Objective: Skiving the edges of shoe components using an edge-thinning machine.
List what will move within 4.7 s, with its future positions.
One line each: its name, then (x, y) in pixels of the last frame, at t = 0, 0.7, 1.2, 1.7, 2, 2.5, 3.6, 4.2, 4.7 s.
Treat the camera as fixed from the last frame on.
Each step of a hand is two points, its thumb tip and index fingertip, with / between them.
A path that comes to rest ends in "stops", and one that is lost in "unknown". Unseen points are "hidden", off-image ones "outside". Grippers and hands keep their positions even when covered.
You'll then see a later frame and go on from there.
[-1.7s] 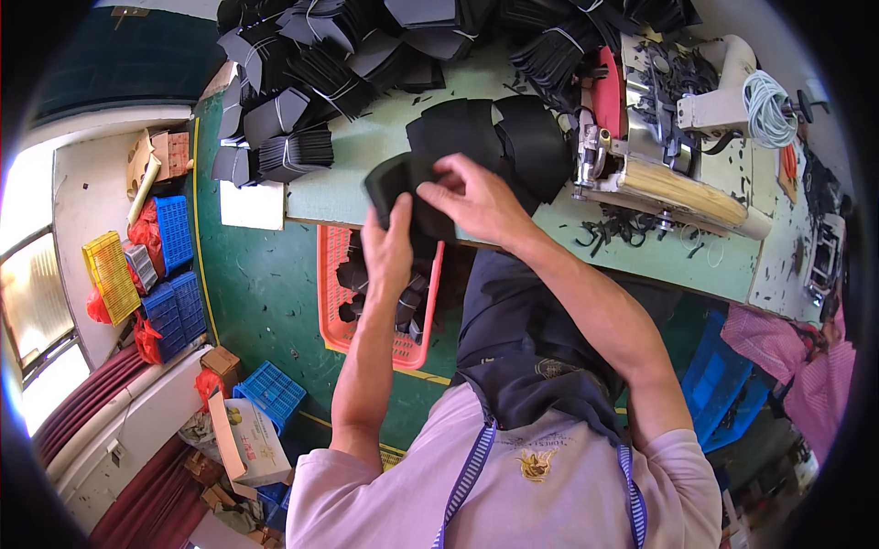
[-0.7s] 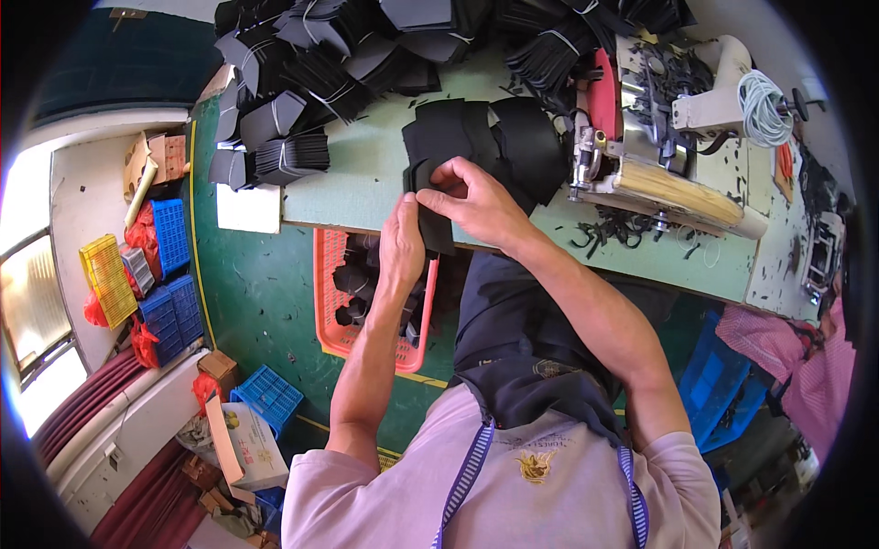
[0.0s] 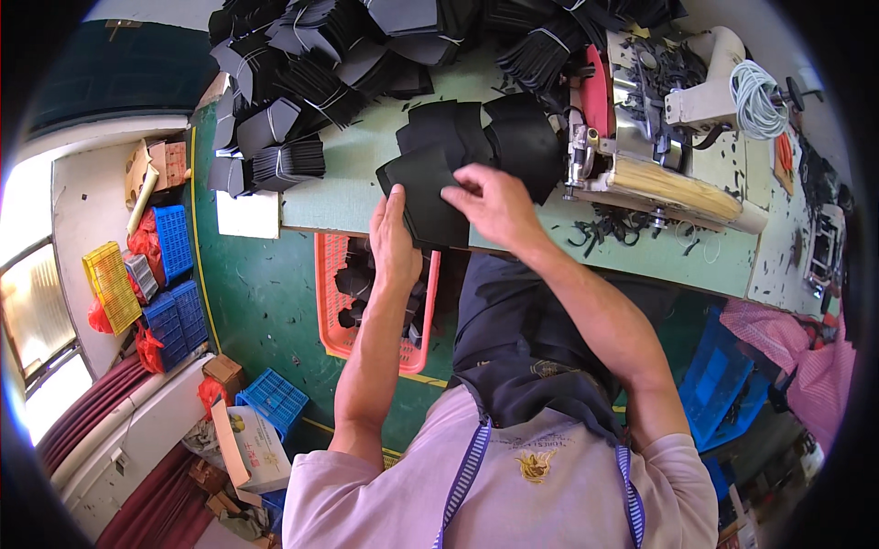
stack of black leather shoe pieces: (424, 196) (431, 170) (436, 138) (408, 170) (422, 172) (475, 194) (599, 194) (625, 192) (625, 195)
left hand: (392, 189)/(406, 183) (411, 165)/(430, 164) (436, 162)/(393, 158) (399, 200)/(378, 166) (415, 195)/(404, 156) (422, 139)/(455, 103) (617, 146)/(596, 129) (629, 146)/(611, 133) (621, 145)/(602, 130)
right hand: (449, 188)/(463, 171) (470, 150)/(473, 153) (449, 188)/(458, 156) (443, 182)/(445, 121) (438, 189)/(426, 132) (507, 210)/(489, 179) (646, 209)/(633, 194) (653, 219)/(649, 198) (655, 223)/(655, 200)

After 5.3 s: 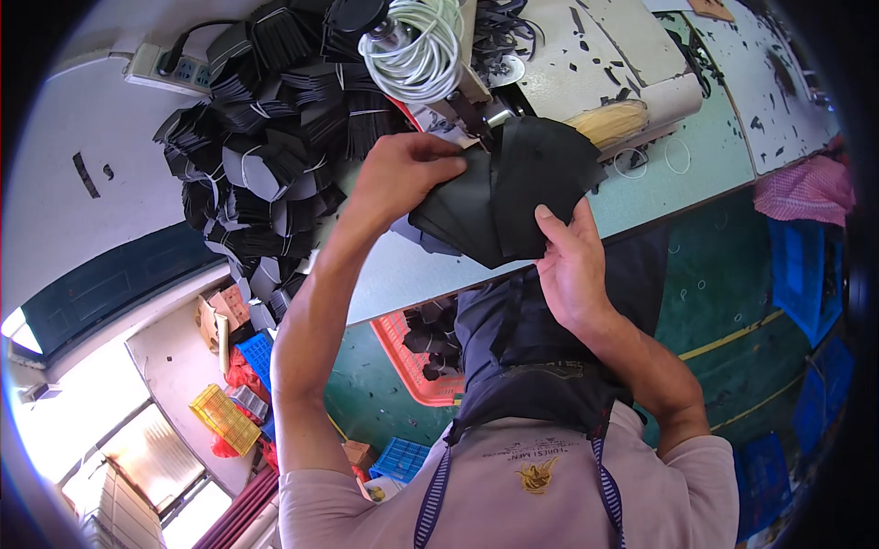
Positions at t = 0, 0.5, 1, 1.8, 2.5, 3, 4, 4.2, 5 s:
stack of black leather shoe pieces: (508, 192) (515, 189) (524, 188) (550, 188) (493, 297) (478, 205) (517, 183) (515, 181) (531, 170)
left hand: (458, 163)/(454, 152) (463, 155)/(457, 147) (460, 157)/(455, 152) (492, 196)/(478, 167) (466, 281)/(461, 253) (458, 174)/(451, 175) (473, 167)/(471, 161) (475, 163)/(466, 156) (480, 164)/(469, 148)
right hand: (545, 207)/(545, 174) (552, 212)/(552, 174) (559, 215)/(557, 178) (555, 229)/(555, 187) (529, 314)/(521, 266) (536, 188)/(533, 186) (575, 186)/(574, 175) (576, 183)/(577, 170) (584, 184)/(590, 164)

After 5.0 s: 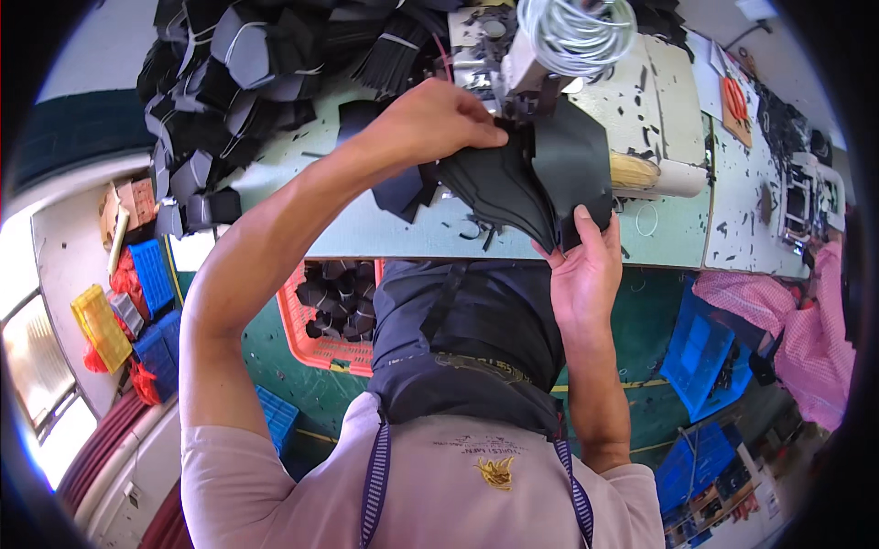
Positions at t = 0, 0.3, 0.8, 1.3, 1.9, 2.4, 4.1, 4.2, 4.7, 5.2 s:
stack of black leather shoe pieces: (536, 173) (533, 171) (542, 168) (554, 167) (585, 173) (467, 299) (447, 172) (446, 167) (450, 167) (478, 164)
left hand: (492, 145)/(480, 125) (482, 142)/(468, 127) (498, 138)/(478, 125) (490, 134)/(484, 121) (496, 157)/(487, 162) (453, 308)/(466, 271) (476, 139)/(456, 143) (474, 135)/(448, 138) (474, 135)/(459, 128) (484, 135)/(473, 125)
right hand: (580, 208)/(588, 193) (582, 207)/(588, 193) (587, 206)/(591, 188) (587, 206)/(591, 187) (593, 223)/(606, 205) (519, 290)/(549, 226) (597, 155)/(593, 128) (606, 166)/(600, 148) (603, 167)/(596, 151) (598, 162)/(581, 143)

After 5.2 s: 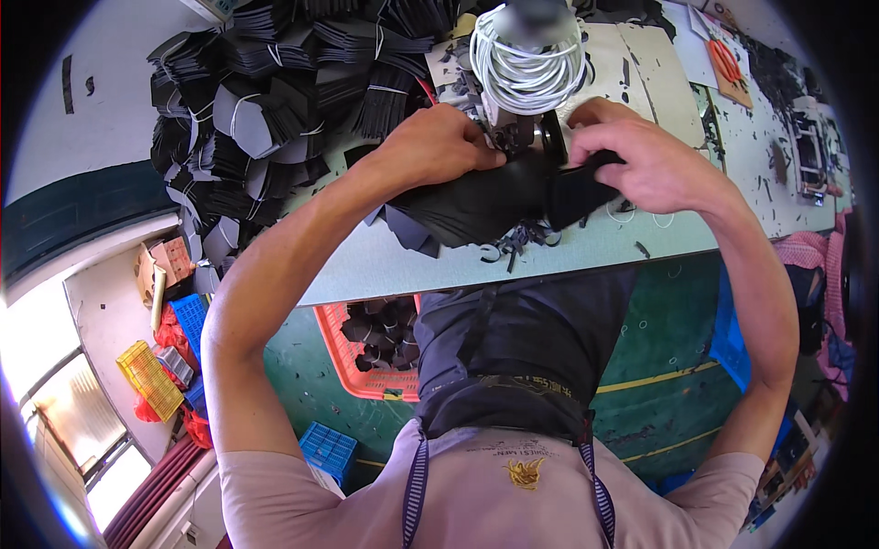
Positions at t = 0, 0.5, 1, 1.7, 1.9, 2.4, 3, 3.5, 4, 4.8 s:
stack of black leather shoe pieces: (488, 196) (504, 188) (509, 188) (523, 193) (535, 180) (562, 175) (577, 187) (639, 117) stops
stack of black leather shoe pieces: (408, 224) (408, 224) (408, 224) (408, 224) (408, 224) (408, 224) (408, 224) (408, 224) (394, 199) (369, 239)
left hand: (488, 167)/(478, 158) (482, 172)/(473, 160) (478, 173)/(471, 164) (491, 167)/(478, 158) (485, 176)/(484, 167) (472, 181)/(478, 169) (501, 160)/(475, 158) (368, 193)/(353, 194) (375, 215)/(366, 214) (377, 257)/(360, 222)
right hand: (602, 172)/(581, 157) (589, 164)/(565, 144) (589, 163)/(570, 139) (617, 171)/(585, 145) (602, 166)/(574, 139) (609, 165)/(579, 130) (619, 180)/(583, 152) (671, 105)/(663, 62) (418, 249)/(425, 199) (419, 232)/(417, 168)

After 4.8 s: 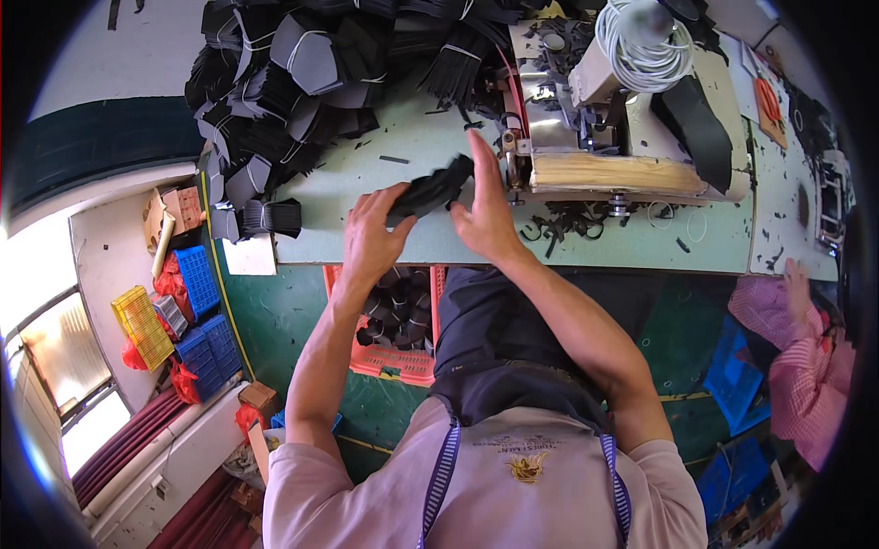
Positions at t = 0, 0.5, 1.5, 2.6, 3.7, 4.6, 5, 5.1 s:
stack of black leather shoe pieces: (430, 189) (427, 194) (505, 238) (569, 215) (608, 191) (611, 184) (616, 187) (621, 188)
left hand: (413, 221)/(402, 182) (427, 213)/(421, 173) (445, 186)/(469, 155) (512, 181)/(510, 132) (547, 150)/(532, 137) (551, 139)/(535, 130) (543, 150)/(527, 129) (547, 149)/(531, 128)
right hand: (462, 202)/(473, 136) (449, 213)/(433, 161) (607, 159)/(618, 148) (547, 234)/(538, 204) (599, 216)/(597, 191) (604, 217)/(607, 191) (609, 223)/(612, 197) (611, 223)/(615, 196)

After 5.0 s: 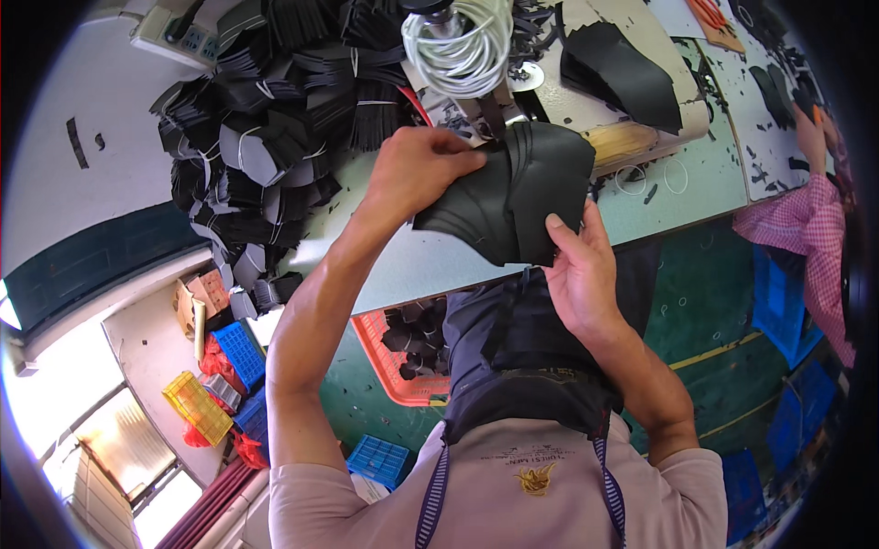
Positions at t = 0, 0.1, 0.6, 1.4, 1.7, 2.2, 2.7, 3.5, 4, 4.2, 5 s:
stack of black leather shoe pieces: (514, 194) (517, 192) (526, 190) (540, 184) (542, 184) (526, 211) (483, 370) (494, 208) (496, 207) (496, 203) (512, 195)
left hand: (471, 167)/(456, 150) (473, 166)/(459, 147) (475, 160)/(460, 154) (469, 163)/(464, 151) (470, 158)/(460, 148) (514, 244)/(495, 199) (459, 381)/(463, 338) (464, 168)/(467, 155) (467, 162)/(464, 153) stops
right hand: (554, 217)/(554, 187) (556, 217)/(557, 185) (561, 218)/(563, 183) (573, 219)/(580, 187) (564, 224)/(569, 190) (531, 267)/(542, 214) (511, 387)/(496, 339) (514, 204)/(492, 193) (520, 213)/(505, 194) (515, 215)/(504, 191) (532, 213)/(533, 186)

